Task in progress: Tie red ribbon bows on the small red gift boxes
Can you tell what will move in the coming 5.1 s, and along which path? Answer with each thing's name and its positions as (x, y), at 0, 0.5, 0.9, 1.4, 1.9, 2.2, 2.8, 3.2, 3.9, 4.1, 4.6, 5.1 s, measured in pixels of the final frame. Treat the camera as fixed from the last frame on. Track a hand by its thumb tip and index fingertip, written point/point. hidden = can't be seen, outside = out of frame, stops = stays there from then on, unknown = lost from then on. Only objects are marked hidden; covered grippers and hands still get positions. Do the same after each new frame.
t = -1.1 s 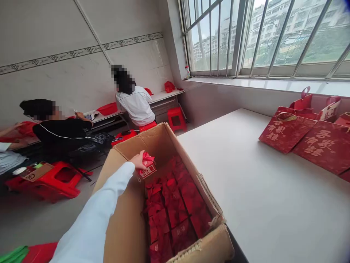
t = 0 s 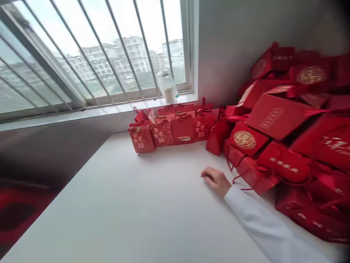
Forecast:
red gift box with cord handle and bow: (329, 145) (329, 145) (329, 145) (340, 143) (206, 164) (182, 184) (188, 192) (187, 194) (189, 192) (189, 192) stops

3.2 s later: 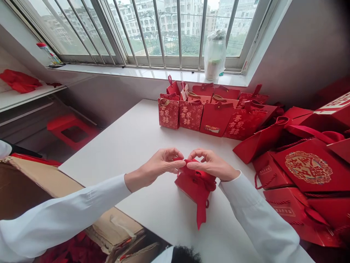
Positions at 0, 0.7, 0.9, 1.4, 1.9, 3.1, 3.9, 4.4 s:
left hand: (190, 162)/(185, 162) (179, 184)/(174, 185) (183, 175)/(185, 178) (191, 184)/(195, 190) (190, 183)/(198, 186) (199, 180)/(194, 181) (189, 163)/(191, 159) (202, 176)/(198, 175)
right hand: (187, 161)/(189, 163) (197, 154)/(199, 157) (209, 166)/(210, 165) (213, 172)/(211, 179) (208, 173)/(208, 165) (206, 172)/(211, 160) (208, 170)/(210, 160) (208, 167)/(210, 161)

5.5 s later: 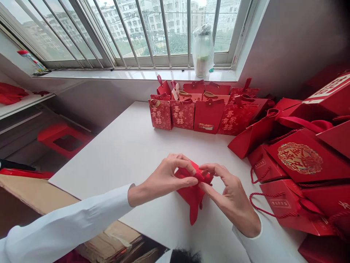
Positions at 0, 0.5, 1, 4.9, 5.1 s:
left hand: (199, 180)/(198, 180) (187, 170)/(185, 170) (176, 182)/(169, 188) unknown
right hand: (204, 180)/(200, 172) (203, 174)/(196, 174) (208, 177)/(200, 177) (219, 193)/(210, 192) (219, 187)/(210, 184)

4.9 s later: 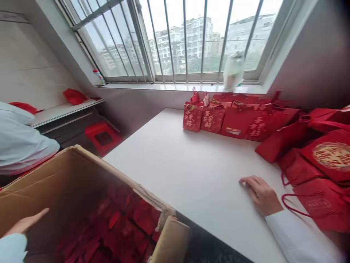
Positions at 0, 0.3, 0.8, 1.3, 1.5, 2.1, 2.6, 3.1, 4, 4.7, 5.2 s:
pinkish-red gift box with white lettering: hidden outside outside outside (255, 108) (250, 155) (251, 151) (252, 149) (256, 148) (253, 149) (253, 148)

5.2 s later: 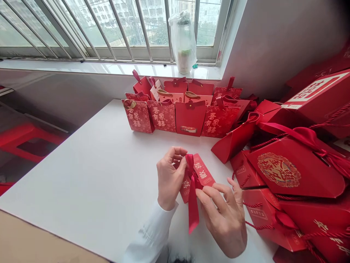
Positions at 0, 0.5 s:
left hand: (186, 157)/(186, 155) (177, 157)/(183, 153)
right hand: (206, 195)/(197, 192) (202, 224)/(199, 229)

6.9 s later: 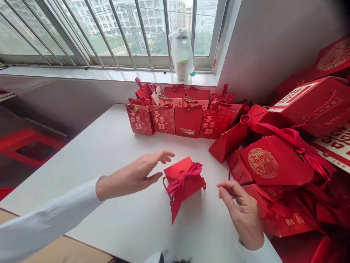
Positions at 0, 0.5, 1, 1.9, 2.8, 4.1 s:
left hand: (160, 173)/(175, 161) (176, 185)/(168, 187) (177, 179)/(165, 183) (179, 170)/(171, 178) (183, 165)/(177, 168) (175, 185)/(189, 183)
right hand: (219, 190)/(217, 189) (198, 174)/(196, 172) (199, 188)/(193, 183) (194, 193)/(191, 199) (185, 201)/(192, 211) (202, 198)/(200, 192)

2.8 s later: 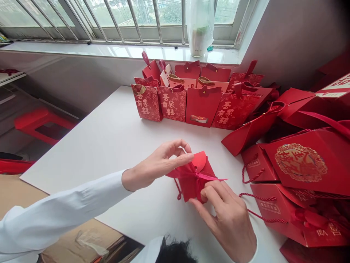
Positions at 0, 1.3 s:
left hand: (196, 156)/(189, 158) (185, 176)/(200, 175)
right hand: (196, 195)/(204, 206) (217, 195)/(216, 189)

